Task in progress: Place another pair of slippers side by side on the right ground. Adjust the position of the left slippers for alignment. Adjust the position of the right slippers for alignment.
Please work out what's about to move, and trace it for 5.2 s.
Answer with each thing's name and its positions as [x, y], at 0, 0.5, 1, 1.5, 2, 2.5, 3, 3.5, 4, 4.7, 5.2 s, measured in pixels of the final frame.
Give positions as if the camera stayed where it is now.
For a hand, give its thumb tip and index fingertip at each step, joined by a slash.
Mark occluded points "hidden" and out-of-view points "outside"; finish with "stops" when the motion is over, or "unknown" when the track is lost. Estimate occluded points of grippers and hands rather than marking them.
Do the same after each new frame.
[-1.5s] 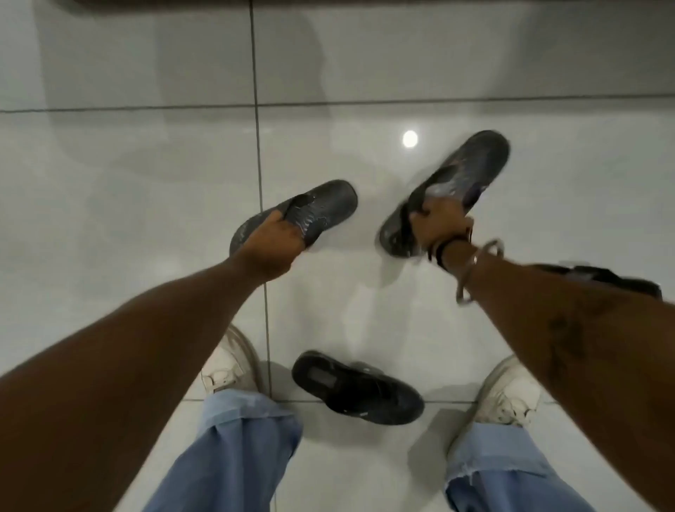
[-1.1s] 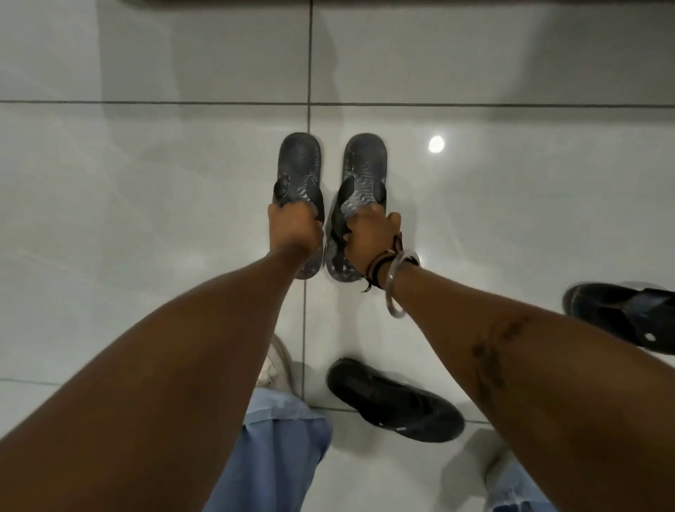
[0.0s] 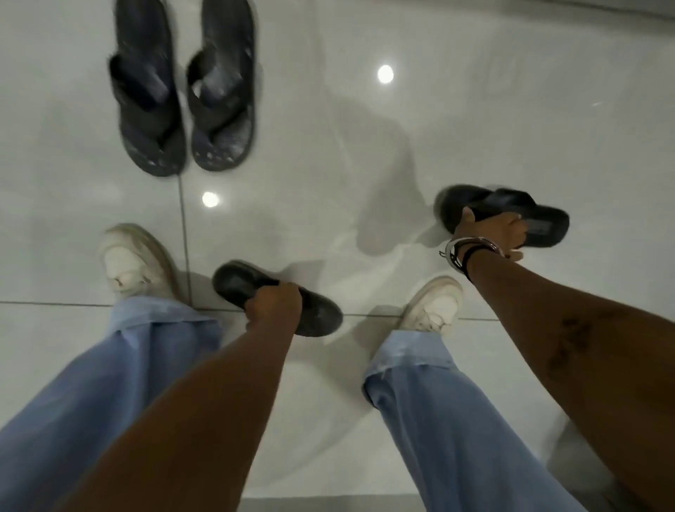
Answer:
black patterned flip-flop: [148, 84] [148, 84] [148, 84] [132, 73] [139, 81] [118, 49] [127, 26] [131, 35] stops
black patterned flip-flop: [224, 82] [224, 82] [224, 82] [224, 82] [210, 85] [187, 54] [200, 42] stops
black flip-flop with heel logo: [278, 299] [313, 258] [370, 129] [368, 123] [368, 123] [368, 123] [368, 123] [368, 123] [439, 108] [499, 91] [489, 86]
black flip-flop with heel logo: [504, 217] [483, 188] [447, 133] [442, 128] [442, 128] [442, 128] [442, 128] [450, 127] [495, 103] [555, 91] [553, 94]
left hand: [284, 289]/[272, 301] [327, 258]/[323, 266] [402, 134]/[395, 141] [181, 57]/[149, 63] [171, 62]/[155, 75] [147, 7]/[128, 33] outside/[137, 11] [282, 38]/outside [358, 74]/[322, 53] [369, 89]/[334, 71] [368, 52]/[349, 49]
right hand: [466, 212]/[518, 221] [449, 201]/[453, 194] [431, 168]/[431, 155] [289, 131]/[295, 81] [272, 146]/[295, 95] [270, 138]/[293, 94] [270, 139]/[292, 96] [393, 103]/[425, 113] [459, 115]/[467, 117] [517, 96]/[532, 97] [533, 73]/[536, 94]

